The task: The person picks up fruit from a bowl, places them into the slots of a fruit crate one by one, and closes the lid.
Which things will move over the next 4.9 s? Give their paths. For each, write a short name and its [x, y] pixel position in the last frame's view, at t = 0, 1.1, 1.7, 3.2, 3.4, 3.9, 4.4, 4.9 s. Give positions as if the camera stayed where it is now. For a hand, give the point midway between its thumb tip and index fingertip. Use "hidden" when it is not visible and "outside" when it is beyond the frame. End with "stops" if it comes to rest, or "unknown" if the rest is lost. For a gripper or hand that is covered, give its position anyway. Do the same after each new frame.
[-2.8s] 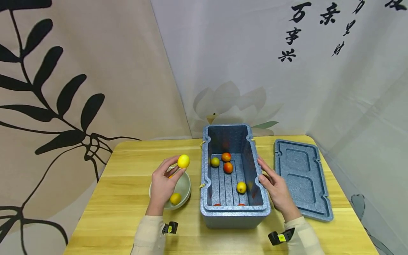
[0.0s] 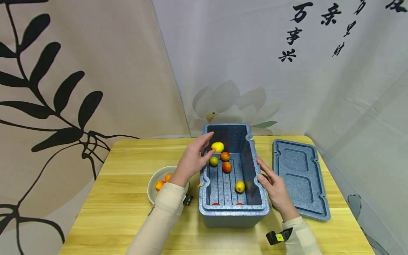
yellow lemon: [217, 147] [231, 203] stops
left hand: [211, 143] [189, 151] [176, 164] [171, 193] [172, 193] [173, 194] [173, 195] [173, 191]

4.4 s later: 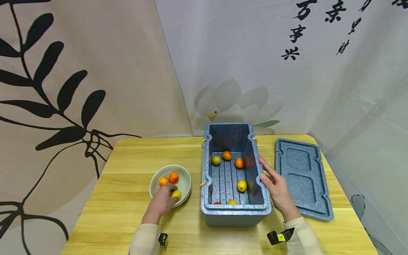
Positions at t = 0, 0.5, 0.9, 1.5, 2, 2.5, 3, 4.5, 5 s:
yellow lemon: [177, 195] [177, 192] [177, 178] [182, 162] [191, 148] [206, 138] [214, 132] [218, 156] [218, 156]
left hand: [175, 194] [175, 190] [175, 178] [178, 162] [187, 148] [200, 138] [209, 131] [216, 134] [199, 136]

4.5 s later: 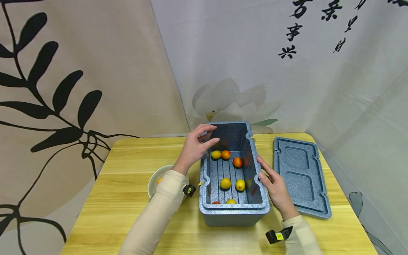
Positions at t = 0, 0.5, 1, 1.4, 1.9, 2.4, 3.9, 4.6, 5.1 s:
orange-red peach: [173, 179] [173, 179] [173, 179] [173, 179] [173, 179] [172, 177] [175, 181] [175, 172] [173, 167]
left hand: [214, 133] [197, 136] [173, 150] [168, 165] [169, 171] [171, 174] [175, 179] [173, 170] [172, 165]

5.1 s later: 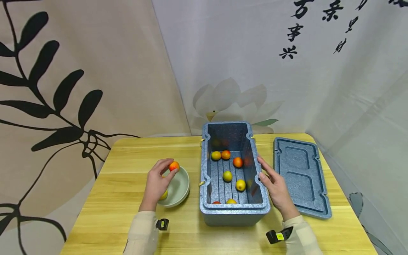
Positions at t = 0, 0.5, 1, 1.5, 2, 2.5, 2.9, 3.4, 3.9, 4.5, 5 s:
orange-red peach: [174, 166] [176, 164] [181, 155] [192, 149] [204, 146] [213, 140] [220, 138] [223, 137] [222, 159] [234, 153] [234, 153]
left hand: [173, 165] [175, 161] [179, 154] [189, 148] [201, 144] [210, 139] [218, 137] [222, 137] [220, 139] [206, 143] [191, 152]

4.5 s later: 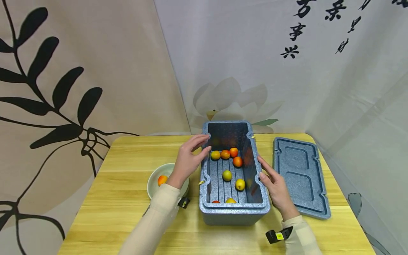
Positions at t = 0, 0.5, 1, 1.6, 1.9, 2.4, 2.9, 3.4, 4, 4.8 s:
left hand: [207, 143] [192, 152] [179, 159] [164, 170] [162, 173] [160, 176] [161, 176] [162, 179] stops

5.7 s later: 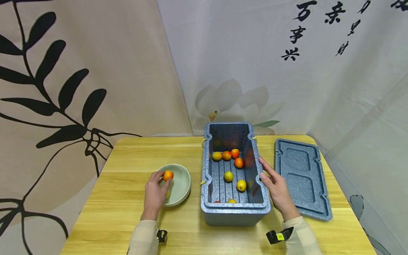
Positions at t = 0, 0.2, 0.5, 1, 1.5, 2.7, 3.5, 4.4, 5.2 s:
orange-yellow peach: [168, 176] [169, 174] [170, 171] [173, 166] [178, 159] [190, 140] [205, 133] [221, 136] [223, 144]
left hand: [165, 175] [166, 174] [167, 171] [170, 167] [174, 159] [187, 141] [200, 135] [218, 136] [217, 133]

